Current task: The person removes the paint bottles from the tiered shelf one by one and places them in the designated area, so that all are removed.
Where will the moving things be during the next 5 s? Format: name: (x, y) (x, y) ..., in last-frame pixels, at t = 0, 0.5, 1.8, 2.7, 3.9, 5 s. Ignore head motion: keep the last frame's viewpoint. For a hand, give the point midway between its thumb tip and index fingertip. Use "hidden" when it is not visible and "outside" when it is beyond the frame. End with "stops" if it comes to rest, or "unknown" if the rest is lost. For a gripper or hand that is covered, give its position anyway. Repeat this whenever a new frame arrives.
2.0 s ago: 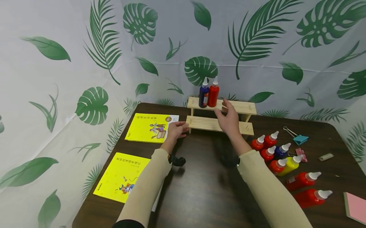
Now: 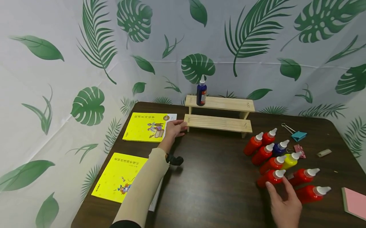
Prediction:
red paint bottle with white cap: (271, 178) (281, 178) stops
dark blue paint bottle with white cap: (201, 92) (201, 92) (201, 92) (201, 92) (207, 115) hidden
right hand: (276, 176) (288, 177) (281, 162) (207, 97) (211, 114) unknown

